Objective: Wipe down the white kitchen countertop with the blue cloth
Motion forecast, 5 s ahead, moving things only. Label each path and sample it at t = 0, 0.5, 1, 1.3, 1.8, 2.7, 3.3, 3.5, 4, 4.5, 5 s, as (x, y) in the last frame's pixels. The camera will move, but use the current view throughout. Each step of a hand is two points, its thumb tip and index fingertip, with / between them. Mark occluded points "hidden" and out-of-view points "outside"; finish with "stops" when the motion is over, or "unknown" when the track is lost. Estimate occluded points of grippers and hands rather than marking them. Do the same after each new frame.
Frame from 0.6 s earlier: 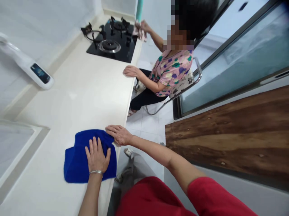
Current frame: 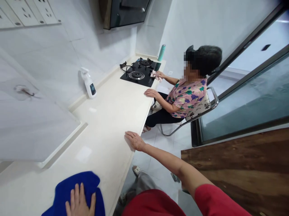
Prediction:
blue cloth: (76, 203) outside outside outside outside outside outside outside outside outside (75, 213)
left hand: (91, 194)/(81, 185) outside outside outside outside outside outside outside outside (90, 193)/(71, 197) (93, 191)/(76, 190)
right hand: (131, 142)/(125, 136) (127, 145)/(124, 136) (129, 145)/(125, 137) (130, 145)/(125, 137) (130, 147)/(123, 139) (130, 149)/(122, 141) stops

